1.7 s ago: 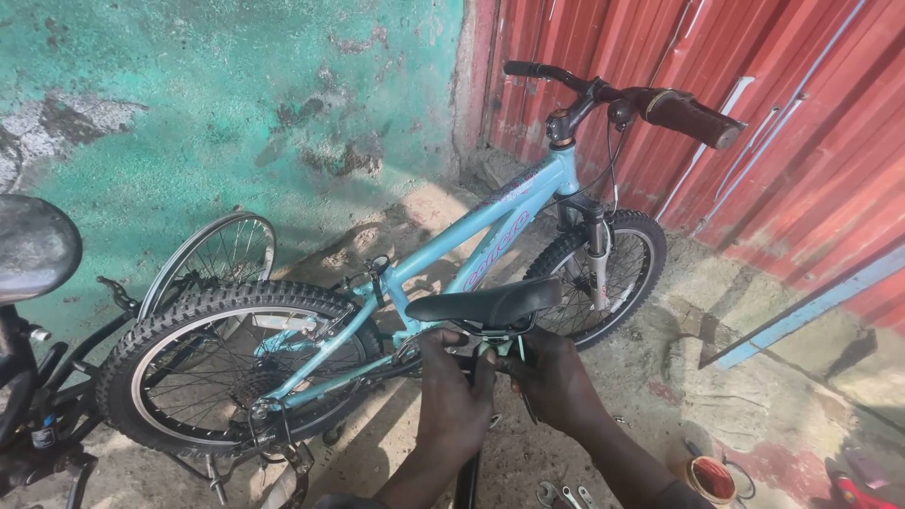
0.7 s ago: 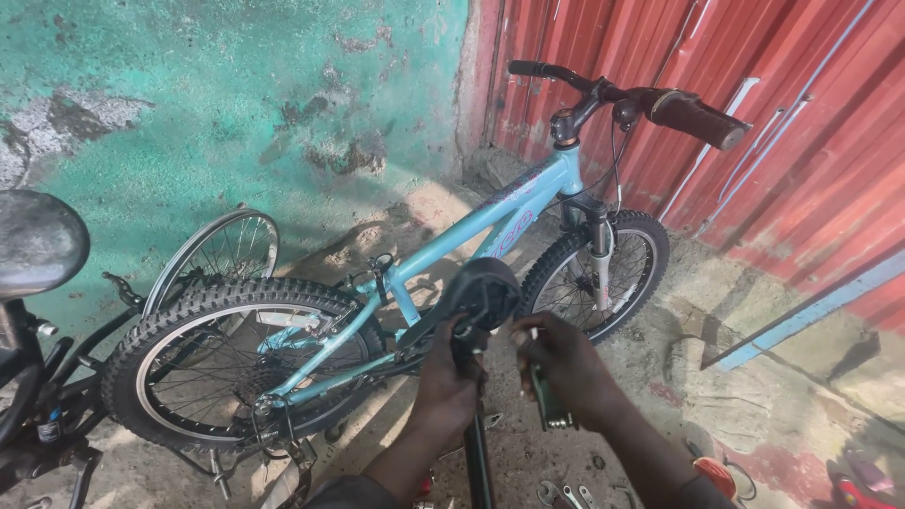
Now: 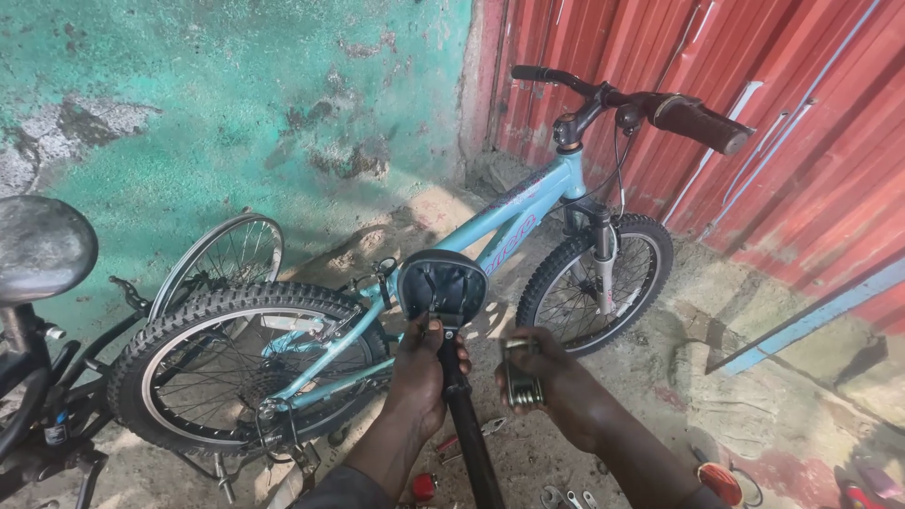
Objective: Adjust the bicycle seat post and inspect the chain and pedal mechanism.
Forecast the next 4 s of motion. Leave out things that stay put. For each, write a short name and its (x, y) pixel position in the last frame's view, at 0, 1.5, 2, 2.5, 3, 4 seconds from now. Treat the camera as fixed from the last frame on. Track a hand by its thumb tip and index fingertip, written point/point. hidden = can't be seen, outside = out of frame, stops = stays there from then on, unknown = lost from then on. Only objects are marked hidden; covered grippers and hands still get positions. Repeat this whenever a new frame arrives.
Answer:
black bicycle saddle with seat post: (447, 325) (450, 313) (452, 305) (450, 301) (456, 302) (452, 309)
green folding hex key multi-tool: (522, 375) (488, 394) (490, 396) (498, 401) (493, 400) (490, 390)
left hand: (438, 323)/(442, 316) (447, 326)/(447, 311) (457, 319)/(460, 307) (450, 318)/(444, 290) (461, 320)/(456, 293) (442, 334)/(442, 317)
right hand: (517, 351)/(503, 347) (499, 361)/(513, 382) (491, 360)/(469, 398) (496, 362)/(487, 375) (493, 362)/(482, 378) (491, 372)/(487, 371)

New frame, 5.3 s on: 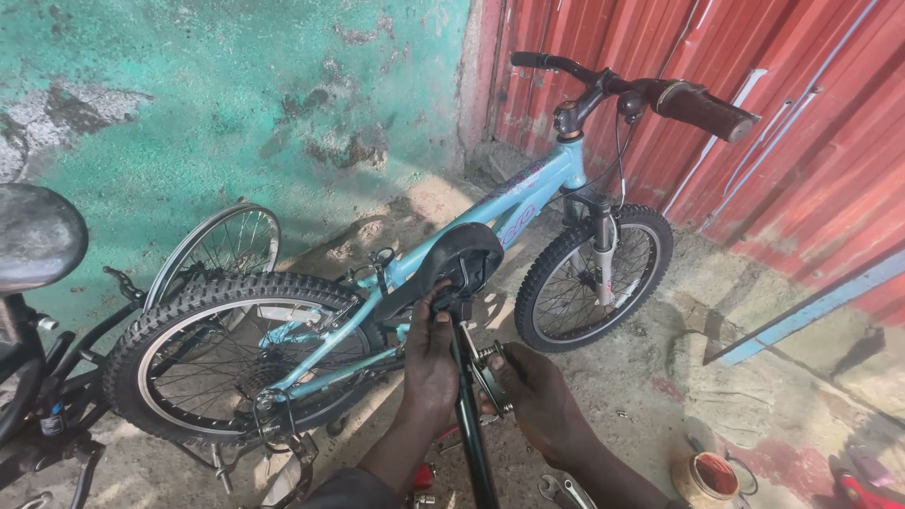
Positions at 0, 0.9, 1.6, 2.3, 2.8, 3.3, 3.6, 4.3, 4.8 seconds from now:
black bicycle saddle with seat post: (451, 297) (443, 294) (437, 296) (439, 291) (441, 293) (445, 292) (468, 271) (447, 260) (444, 352)
green folding hex key multi-tool: (489, 379) (495, 384) (479, 366) (474, 367) (473, 366) (487, 363) (503, 358) (516, 374) (604, 389)
left hand: (444, 311)/(450, 286) (434, 311)/(433, 288) (424, 305)/(428, 281) (427, 304)/(436, 279) (426, 308)/(420, 292) (440, 307)/(439, 286) (470, 324)/(472, 280) (416, 295)/(405, 289) (424, 310)/(437, 286)
right hand: (489, 354)/(491, 385) (478, 387)/(479, 388) (506, 397)/(476, 342) (503, 398)/(477, 343) (477, 389)/(466, 354) (489, 375)/(486, 356) (499, 368)/(498, 357) (485, 404)/(485, 361) (601, 336)/(544, 346)

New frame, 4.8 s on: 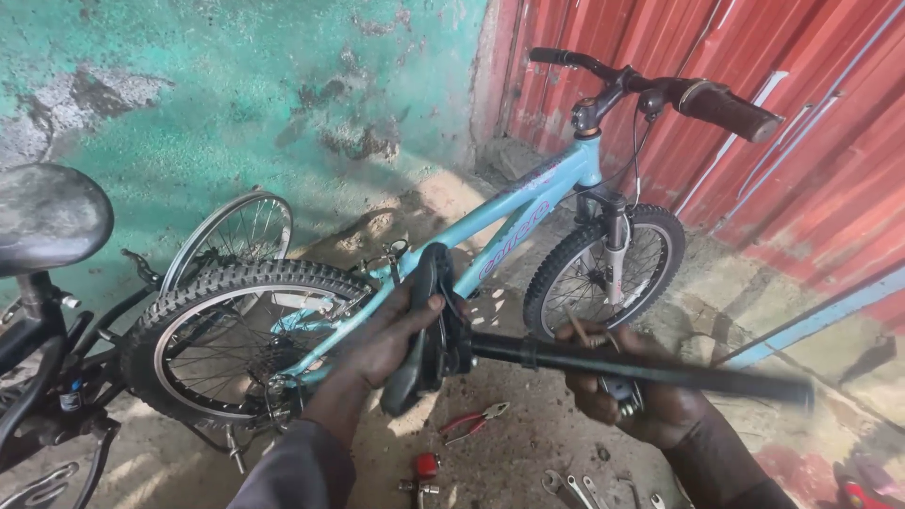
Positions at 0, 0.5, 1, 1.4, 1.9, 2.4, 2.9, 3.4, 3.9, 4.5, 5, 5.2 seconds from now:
black bicycle saddle with seat post: (460, 344) (450, 300) (499, 329) (472, 309) (467, 314) (458, 313) (457, 314) (480, 332) (483, 341) stops
green folding hex key multi-tool: (619, 385) (593, 335) (566, 331) (571, 342) (547, 356) (542, 355) (548, 353) (539, 341) (544, 344) (544, 343) (537, 348) (537, 347)
left hand: (441, 301)/(453, 278) (407, 277)/(424, 290) (441, 296)/(491, 304) (426, 286)/(474, 291) (436, 302)/(450, 304) (432, 304)/(446, 306) (431, 306)/(439, 312) (454, 316)/(460, 324) (464, 320)/(464, 330) (463, 317)/(478, 340) (456, 318)/(463, 331) (452, 312)/(462, 330)
right hand: (618, 332)/(560, 340) (568, 329)/(559, 316) (519, 318)/(530, 321) (573, 316)/(578, 316) (521, 350)/(513, 305) (550, 315)/(523, 297) (536, 319)/(522, 327) (516, 345)/(532, 320) (517, 350)/(541, 324) (517, 353)/(543, 335) (511, 355)/(528, 331) (515, 353)/(531, 326)

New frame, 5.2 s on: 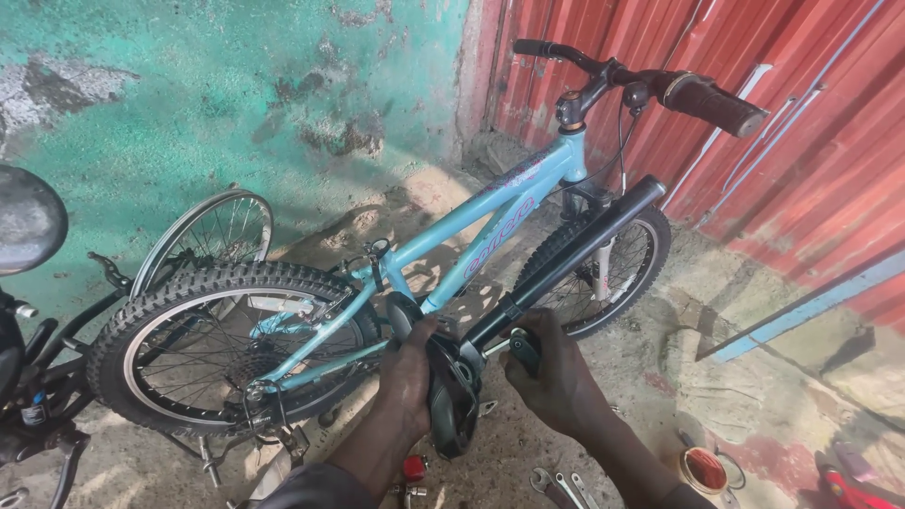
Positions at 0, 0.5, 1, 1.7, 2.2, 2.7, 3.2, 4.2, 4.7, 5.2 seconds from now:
black bicycle saddle with seat post: (468, 346) (476, 347) (462, 336) (472, 346) (472, 355) (475, 360) (487, 359) (492, 338) (479, 342) (505, 350)
green folding hex key multi-tool: (523, 351) (525, 362) (532, 372) (529, 346) (532, 354) (526, 355) (535, 343) (529, 359) (534, 354) (559, 340)
left hand: (436, 316)/(446, 334) (491, 355)/(483, 339) (470, 344)/(465, 324) (445, 326)/(445, 334) (443, 327)/(452, 331) (441, 330)/(454, 345) (457, 337)/(469, 345) (486, 337)/(464, 330) (438, 292)/(460, 327) (411, 301)/(477, 324)
right hand: (502, 357)/(517, 329) (500, 352)/(511, 367) (512, 363)/(498, 349) (502, 347)/(501, 354) (505, 354)/(501, 358) (510, 377)/(507, 324) (500, 349)/(501, 324) (502, 355)/(498, 356) (517, 355)/(514, 336) (540, 346)/(540, 312)

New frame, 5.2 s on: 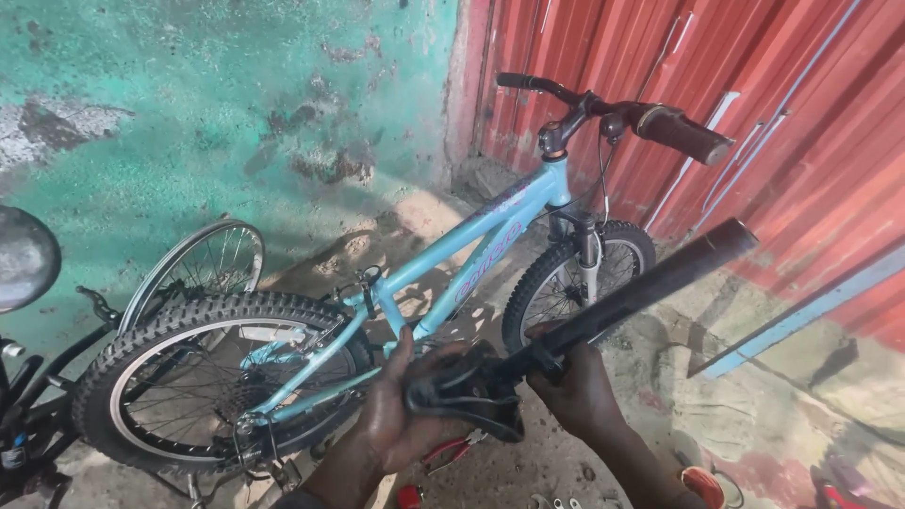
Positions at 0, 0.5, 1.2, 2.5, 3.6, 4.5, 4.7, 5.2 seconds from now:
black bicycle saddle with seat post: (495, 378) (523, 411) (511, 418) (521, 383) (477, 355) (469, 357) stops
green folding hex key multi-tool: (549, 365) (539, 375) (555, 386) (569, 351) (535, 400) (525, 357) (528, 357) (525, 383)
left hand: (402, 331)/(467, 352) (473, 377)/(519, 407) (477, 386)/(517, 420) (514, 374)/(515, 400) (496, 396)/(450, 307) (441, 337)/(443, 344) stops
right hand: (530, 371)/(528, 338) (521, 405)/(499, 368) (525, 404)/(539, 376) (542, 330)/(551, 355) (515, 367)/(504, 360) (509, 359)/(505, 364) (514, 356)/(509, 362) (507, 356)/(503, 370)

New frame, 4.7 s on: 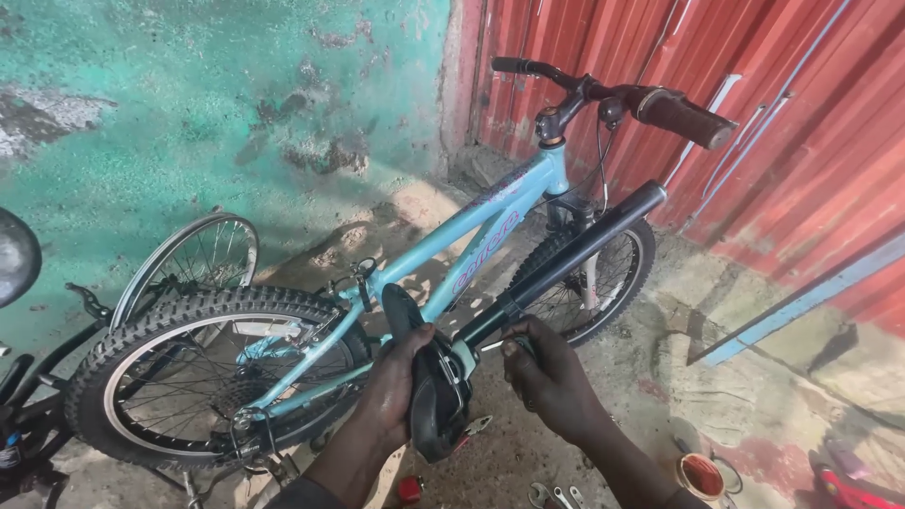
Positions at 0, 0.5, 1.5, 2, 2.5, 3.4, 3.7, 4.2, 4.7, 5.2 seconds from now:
black bicycle saddle with seat post: (461, 348) (462, 351) (471, 357) (529, 409) (525, 409) (515, 379) (515, 389) (501, 370) (493, 354) (489, 356)
green folding hex key multi-tool: (523, 348) (521, 374) (520, 359) (562, 345) (562, 368) (558, 352) (557, 370) (551, 338) (539, 323) (546, 330)
left hand: (432, 330)/(435, 337) (432, 331)/(436, 340) (445, 349)/(429, 325) (479, 387)/(537, 408) (505, 410)/(529, 439) (504, 392)/(514, 389) (499, 402)/(515, 411) (488, 393)/(501, 386) (484, 379)/(486, 374) (480, 378)/(477, 376)
right hand: (509, 347)/(504, 353) (502, 347)/(498, 362) (492, 367)/(489, 357) (537, 352)/(558, 359) (528, 368)/(549, 369) (531, 332)/(551, 351) (524, 347)/(537, 358) (529, 317)/(548, 344) (518, 306)/(538, 334) (517, 319)/(538, 331)

